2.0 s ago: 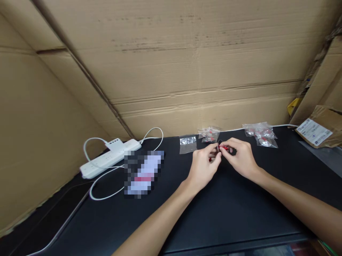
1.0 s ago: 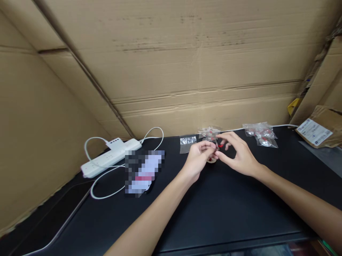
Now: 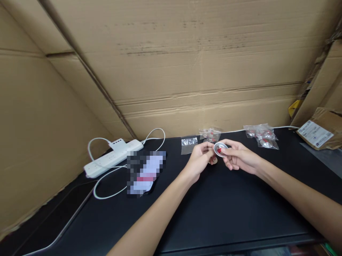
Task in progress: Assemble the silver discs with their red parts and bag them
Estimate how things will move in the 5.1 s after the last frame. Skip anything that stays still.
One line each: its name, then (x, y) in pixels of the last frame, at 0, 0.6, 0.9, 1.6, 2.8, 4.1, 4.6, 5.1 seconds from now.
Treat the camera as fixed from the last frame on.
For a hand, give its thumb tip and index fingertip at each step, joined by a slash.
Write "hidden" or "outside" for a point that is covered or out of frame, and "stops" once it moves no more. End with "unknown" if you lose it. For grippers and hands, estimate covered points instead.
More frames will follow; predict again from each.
silver disc with red part: (220, 149) (226, 141) (225, 142) (223, 142) (216, 146) (220, 147) (216, 144) (226, 133)
silver disc: (213, 161) (213, 161) (213, 161) (213, 153) (214, 149) (219, 148) (216, 146) hidden
left hand: (219, 150)/(219, 151) (212, 152)/(207, 155) (214, 158)/(211, 158) (216, 151)/(216, 150) (213, 144)/(214, 143) (215, 144)/(219, 145) (211, 141)/(218, 143) (199, 141)/(194, 139)
right hand: (222, 149)/(218, 147) (227, 141)/(228, 143) (226, 142)/(226, 145) (225, 141)/(223, 141) (219, 152)/(213, 142) (219, 152)/(217, 145) (222, 151)/(217, 144) (227, 139)/(227, 136)

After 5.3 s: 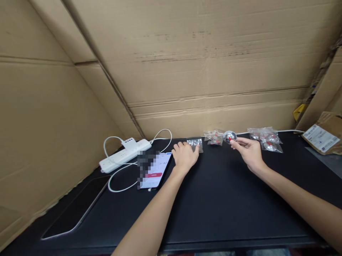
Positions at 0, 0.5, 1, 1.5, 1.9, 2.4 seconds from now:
silver disc with red part: (230, 137) (222, 145) (228, 139) (222, 146) (222, 153) (222, 151)
small clear zip bag: (196, 145) (206, 145) (216, 148) (214, 153) (216, 162) (218, 161)
left hand: (198, 145)/(190, 147) (206, 145)/(205, 144) (214, 144)/(217, 145) (215, 147)/(219, 146) (220, 156)/(221, 156) (225, 155)/(225, 153)
right hand: (231, 142)/(230, 139) (226, 149)/(222, 146) (230, 144)/(228, 141) (226, 150)/(224, 147) (226, 158)/(224, 158) (225, 154)/(226, 152)

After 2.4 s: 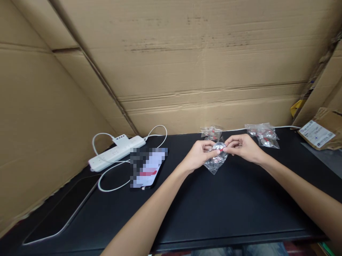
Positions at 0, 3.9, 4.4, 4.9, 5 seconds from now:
silver disc with red part: (219, 148) (212, 152) stops
small clear zip bag: (215, 159) (209, 156) (206, 156) (211, 153) (212, 153)
left hand: (222, 152)/(222, 150) (214, 142)/(211, 142) (213, 140)/(210, 141) stops

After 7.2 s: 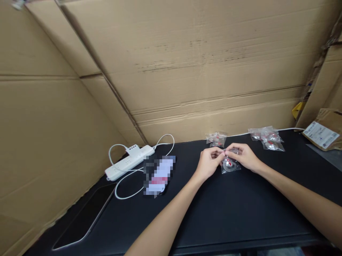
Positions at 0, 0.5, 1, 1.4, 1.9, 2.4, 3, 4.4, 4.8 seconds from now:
silver disc with red part: (230, 164) (229, 167) (227, 163) (224, 155) (242, 135) (272, 137) (275, 135) hidden hidden
small clear zip bag: (230, 161) (229, 164) (228, 159) (225, 153) (241, 130) (272, 134) (275, 133) stops
small clear zip bag: (216, 138) (216, 138) (216, 138) (216, 138) (216, 138) (216, 138) (216, 138) (230, 155) (231, 157)
left hand: (227, 154)/(227, 155) (225, 155)/(225, 160) (223, 152)/(224, 156) (221, 148)/(222, 149) (220, 145)/(220, 146) (221, 148)/(221, 152) (220, 149)/(220, 153) (226, 160)/(223, 159) (228, 160)/(224, 159)
right hand: (226, 153)/(226, 153) (227, 155)/(225, 155) (232, 149)/(230, 148) (229, 152)/(225, 151) (244, 133)/(243, 135) (272, 131)/(278, 132) (226, 154)/(224, 141) (229, 154)/(231, 151) (229, 152)/(231, 149)

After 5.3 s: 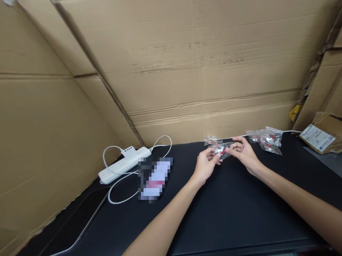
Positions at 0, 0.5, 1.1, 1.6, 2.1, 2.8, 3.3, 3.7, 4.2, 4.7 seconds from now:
small clear zip bag: (223, 150) (218, 147) (220, 150) (222, 151) (220, 152) (216, 148) (220, 150) (218, 147) (193, 149) (192, 148)
silver disc with red part: (221, 150) (217, 148) (219, 149) (222, 151) (225, 150) (238, 152) (235, 157) (236, 155) stops
left hand: (223, 154)/(222, 152) (215, 149)/(214, 147) (216, 150)/(216, 149) (219, 150)/(218, 148) (215, 147)/(217, 154) (209, 144)/(213, 145) (212, 144)/(214, 151) (207, 144)/(206, 149) (189, 151)/(189, 151) (189, 154)/(186, 156)
right hand: (227, 148)/(233, 140) (228, 149)/(226, 147) (227, 151)/(224, 148) (226, 152)/(227, 152) (229, 149)/(229, 151) (232, 141)/(232, 148) (226, 151)/(232, 155) (229, 148)/(235, 153) stops

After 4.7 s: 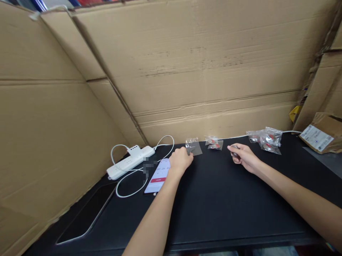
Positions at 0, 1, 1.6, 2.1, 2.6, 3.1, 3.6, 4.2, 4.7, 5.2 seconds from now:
silver disc with red part: (235, 154) (224, 156) (236, 148) (232, 153) (232, 153) (232, 153) (232, 153) (228, 146) (225, 149) (223, 152)
silver disc: hidden (222, 154) (213, 153) (216, 155) (220, 156) (220, 158) (212, 160) (213, 161) hidden hidden
small red part: hidden hidden (213, 155) (216, 156) (222, 157) (220, 158) (219, 152) (217, 146) (221, 151) (222, 151)
left hand: (190, 153)/(187, 154) (221, 155)/(221, 156) (211, 150)/(212, 152) (217, 156)/(217, 151) (225, 159)/(227, 152) (221, 159)/(221, 157) (210, 158)/(213, 158) (217, 149)/(219, 156) (223, 154)/(225, 154) (221, 155)/(224, 157)
right hand: (228, 146)/(233, 150) (224, 160)/(221, 153) (236, 150)/(231, 149) (233, 155)/(226, 151) (223, 158)/(221, 159) (223, 155)/(224, 156) (236, 146)/(234, 147) (228, 149)/(222, 149) (225, 153)/(220, 151) (224, 156)/(225, 158)

